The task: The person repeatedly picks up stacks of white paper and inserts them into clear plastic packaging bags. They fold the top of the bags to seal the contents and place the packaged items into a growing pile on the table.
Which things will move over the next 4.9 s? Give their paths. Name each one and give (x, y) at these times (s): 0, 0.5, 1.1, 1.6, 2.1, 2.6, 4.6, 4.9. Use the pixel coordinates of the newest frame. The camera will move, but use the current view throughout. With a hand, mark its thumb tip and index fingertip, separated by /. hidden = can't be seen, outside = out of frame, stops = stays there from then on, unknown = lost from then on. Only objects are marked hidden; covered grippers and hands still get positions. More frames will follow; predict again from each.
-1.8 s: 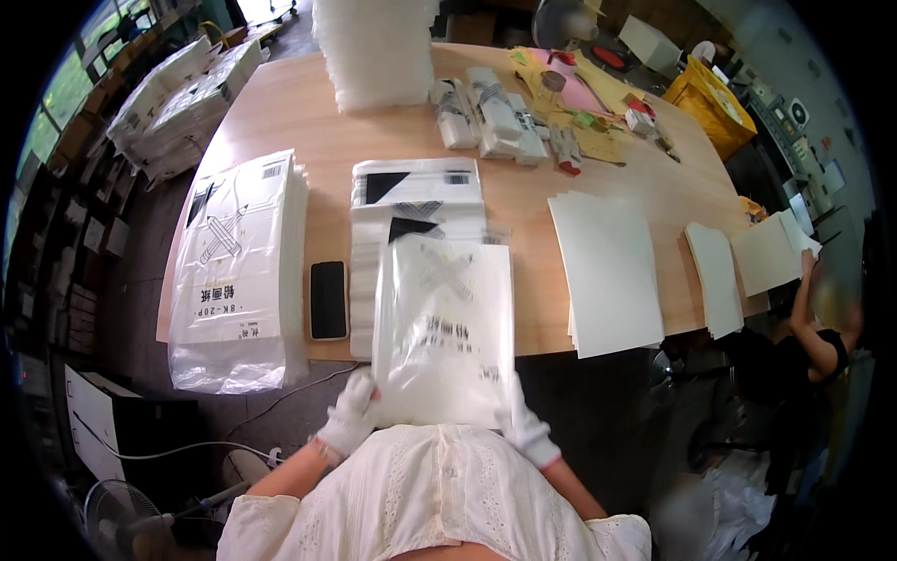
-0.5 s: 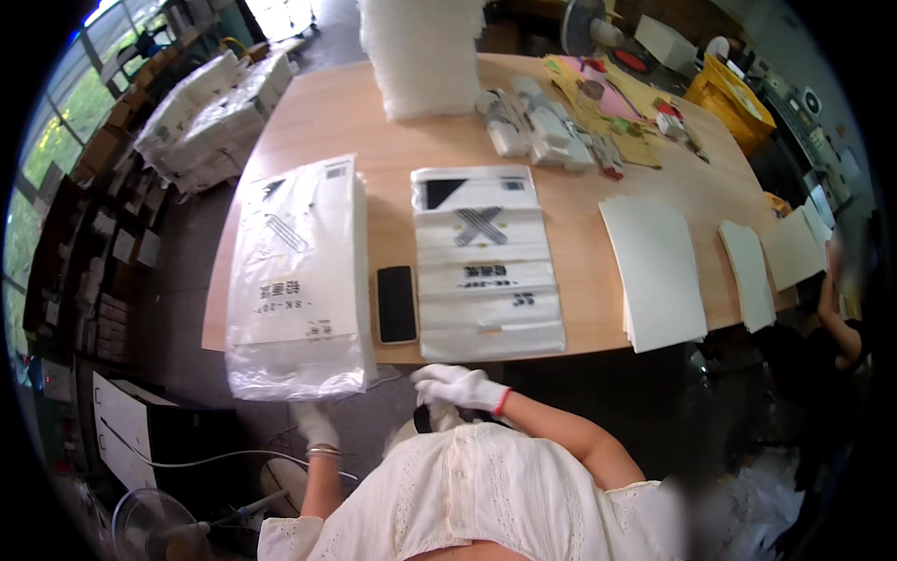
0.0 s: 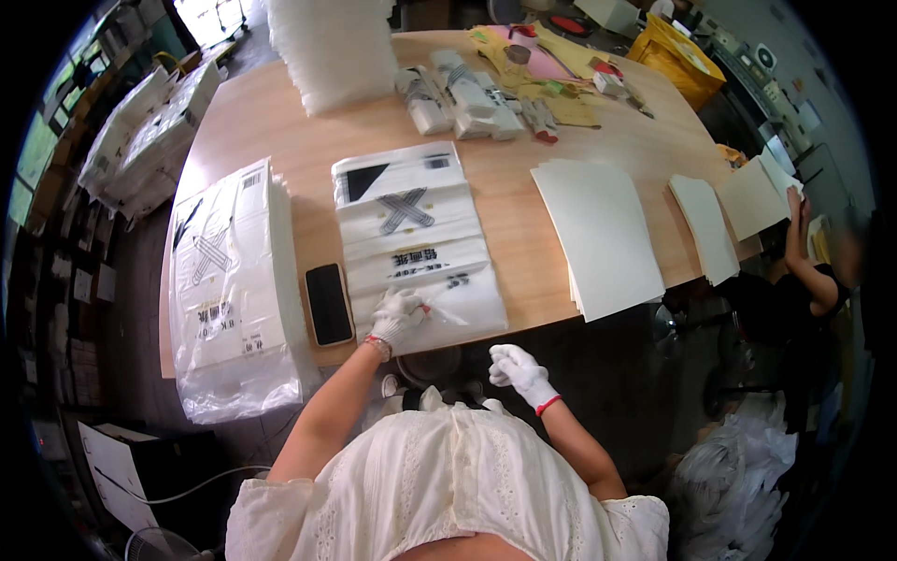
printed clear plastic bag: (416, 247) (412, 234) (434, 241) (434, 241) (420, 252) (442, 232) (226, 284) (226, 284)
stack of white paper: (601, 236) (601, 236) (607, 234) (573, 296) (552, 296) (459, 299) (227, 272) (227, 272)
left hand: (422, 310)/(422, 307) (394, 238)/(397, 239) (421, 245)/(420, 217) (529, 325)/(533, 324) (476, 323)/(476, 273) (466, 301)/(477, 277) (335, 400)/(331, 398) (419, 308)/(410, 295)
right hand: (497, 358)/(493, 351) (462, 303)/(477, 288) (573, 317)/(595, 286) (539, 368)/(541, 359) (532, 340)/(537, 329) (503, 309)/(531, 297) (417, 358)/(412, 357) (504, 353)/(498, 351)

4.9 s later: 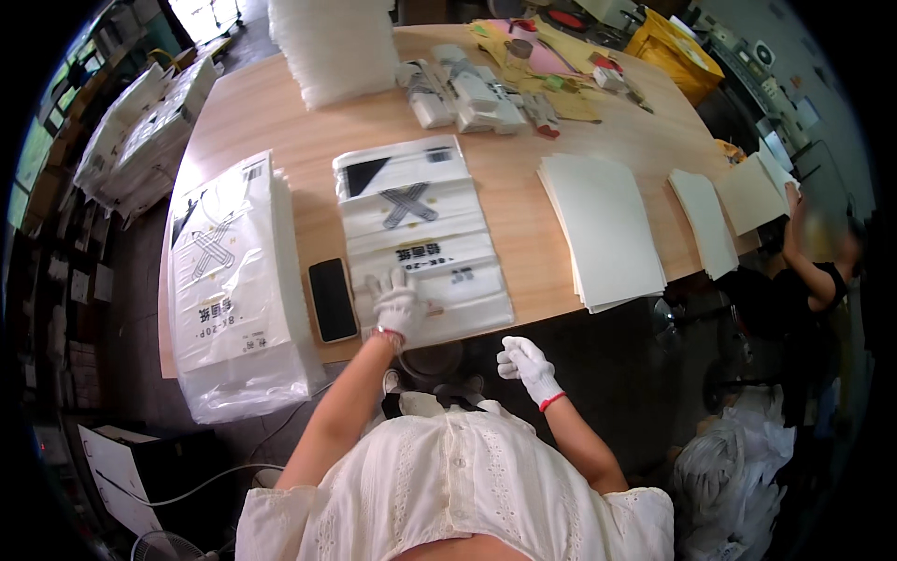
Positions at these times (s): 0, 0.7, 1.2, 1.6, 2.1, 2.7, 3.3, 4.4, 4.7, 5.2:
printed clear plastic bag: (419, 240) (421, 240) (416, 234) (420, 233) (423, 242) (423, 242) (444, 222) (466, 285) (337, 260) (229, 281)
stack of white paper: (605, 229) (605, 229) (605, 229) (605, 229) (613, 226) (555, 284) (458, 293) (467, 274) (334, 245) (228, 266)
left hand: (422, 302)/(412, 290) (422, 304)/(422, 303) (407, 230)/(409, 224) (443, 222)/(436, 194) (521, 316)/(530, 309) (509, 369)/(517, 323) (479, 310)/(488, 286) (412, 374)/(418, 369) (267, 387)/(282, 382) (288, 401)/(285, 392)
right hand: (508, 346)/(501, 344) (476, 344)/(469, 341) (466, 285)/(479, 269) (460, 299)/(461, 276) (604, 286)/(603, 278) (531, 329)/(536, 313) (516, 295)/(531, 284) (545, 354)/(540, 342) (426, 326)/(417, 309) (388, 372)/(382, 368)

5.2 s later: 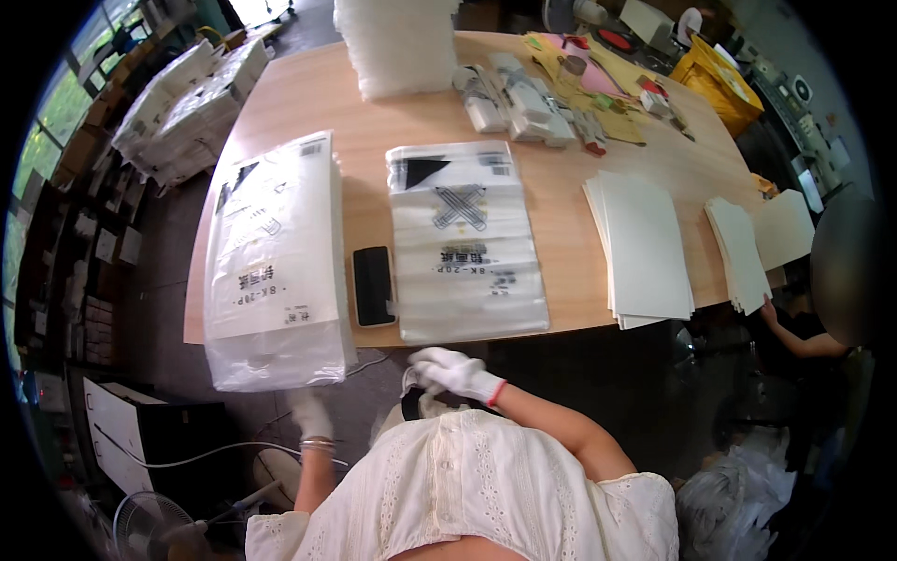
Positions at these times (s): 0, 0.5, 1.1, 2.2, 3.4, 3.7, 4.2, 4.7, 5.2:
printed clear plastic bag: (465, 238) (486, 239) (499, 224) (482, 252) (483, 233) (503, 304) (492, 292) (261, 264) (260, 253)
stack of white paper: (645, 245) (645, 245) (645, 245) (595, 322) (491, 309) (499, 308) (489, 280) (258, 246) (262, 239)
left hand: (312, 383)/(309, 375) (457, 311)/(451, 309) (489, 234)/(483, 231) (561, 347)/(553, 327) (422, 270)/(421, 260) (443, 386)/(440, 379) (441, 378)/(451, 372) (203, 358)/(204, 351) (214, 252)/(222, 264)
right hand: (420, 363)/(413, 359) (512, 355)/(504, 349) (462, 260)/(470, 244) (634, 346)/(618, 345) (545, 289)/(558, 257) (549, 380)/(550, 349) (567, 342)/(555, 341) (323, 343)/(331, 356) (294, 215)/(319, 223)

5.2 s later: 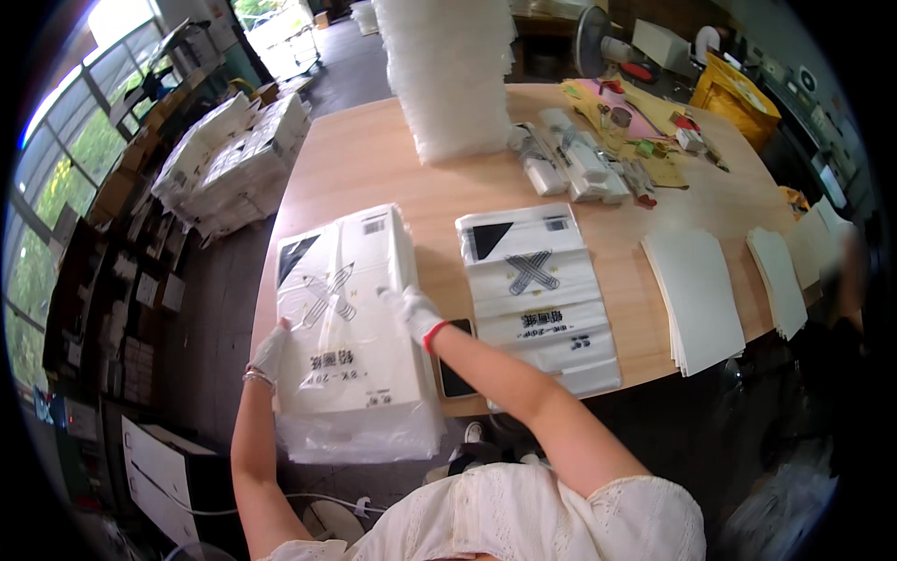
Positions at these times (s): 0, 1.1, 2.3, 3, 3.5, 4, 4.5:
printed clear plastic bag: (540, 299) (540, 299) (543, 302) (547, 307) (547, 307) (547, 307) (561, 302)
stack of white paper: (697, 299) (697, 299) (697, 299) (697, 299) (704, 298) (661, 357) (604, 372)
left hand: (285, 319)/(292, 330) (314, 425)/(288, 386) (531, 312)/(534, 319) (571, 310)/(573, 274) (662, 388)/(665, 383) (636, 434)/(649, 400) (638, 388)/(650, 365)
right hand: (378, 289)/(399, 295) (387, 396)/(418, 371) (563, 349)/(569, 344) (656, 372)/(667, 350) (700, 357)/(696, 354) (653, 392)/(644, 384) (618, 397)/(621, 388)

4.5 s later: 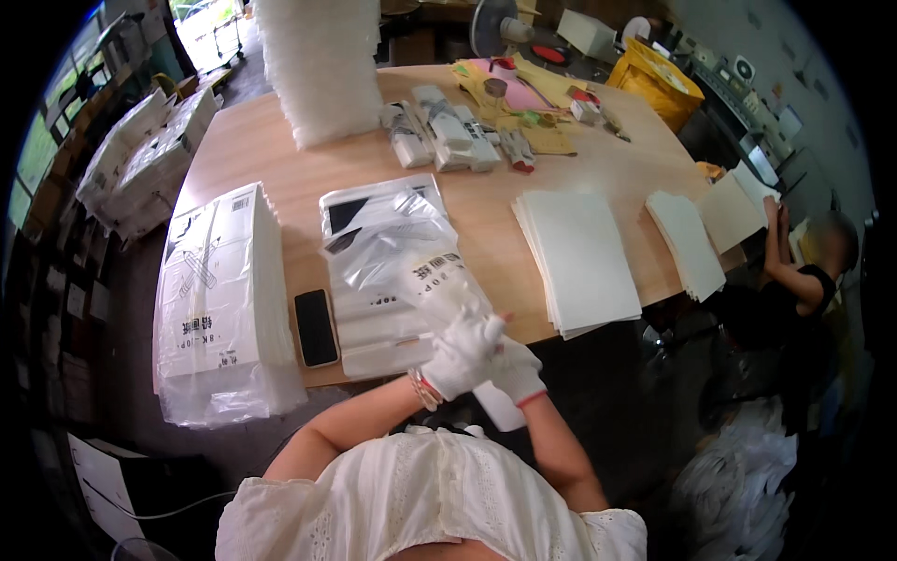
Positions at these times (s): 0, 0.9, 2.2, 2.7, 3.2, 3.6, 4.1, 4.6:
printed clear plastic bag: (409, 266) (436, 328) (207, 302) stops
stack of white paper: (469, 337) (442, 341) (208, 289) stops
printed clear plastic bag: hidden (383, 252) (383, 252) (392, 275) (393, 265) (399, 262) (405, 269) (405, 269)
stack of white paper: (582, 259) (582, 259) (582, 259) (582, 259) (582, 259) (582, 259) (586, 256) (536, 335)
left hand: (493, 348)/(502, 323) (392, 406)/(389, 403) (232, 433)/(230, 428) (401, 337)/(398, 333) (371, 274)/(377, 278) (411, 252)/(405, 228) (449, 334)/(460, 323) (487, 366)/(488, 346)
right hand: (486, 361)/(489, 352) (503, 388)/(513, 353) (327, 404)/(328, 411) (481, 384)/(475, 381) (436, 336)/(447, 321) (409, 315)/(410, 305) (573, 314)/(590, 291) (565, 357)/(555, 355)

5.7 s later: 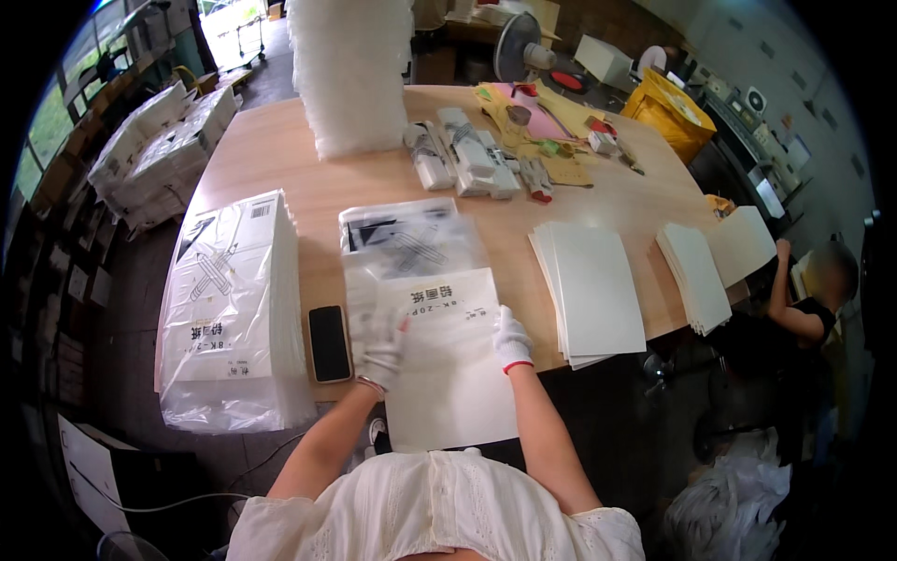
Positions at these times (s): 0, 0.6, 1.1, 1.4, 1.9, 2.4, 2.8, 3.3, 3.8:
printed clear plastic bag: (425, 285) (464, 356) (457, 333) (214, 304) (231, 301) stops
stack of white paper: (446, 358) (467, 358) (457, 322) (213, 287) (232, 288) stops
printed clear plastic bag: hidden (415, 303) (415, 303) (415, 303) (415, 303) (452, 295) (429, 291) stops
stack of white paper: (594, 289) (594, 289) (594, 289) (594, 289) (594, 289) (594, 289) (594, 289) (601, 292) (573, 343)
left hand: (401, 337)/(407, 321) (406, 441)/(414, 429) (410, 410)/(413, 408) (164, 383)/(165, 379) (391, 420)/(390, 410) (424, 327)/(421, 335) (437, 293)/(439, 268) (426, 324)/(425, 293) (520, 371)/(525, 374)
right hand: (495, 322)/(502, 305) (514, 431)/(523, 401) (504, 386)/(499, 376) (294, 390)/(283, 386) (471, 416)/(467, 408) (446, 353)/(447, 342) (426, 318)/(432, 309) (557, 355)/(578, 326) (545, 384)/(546, 384)

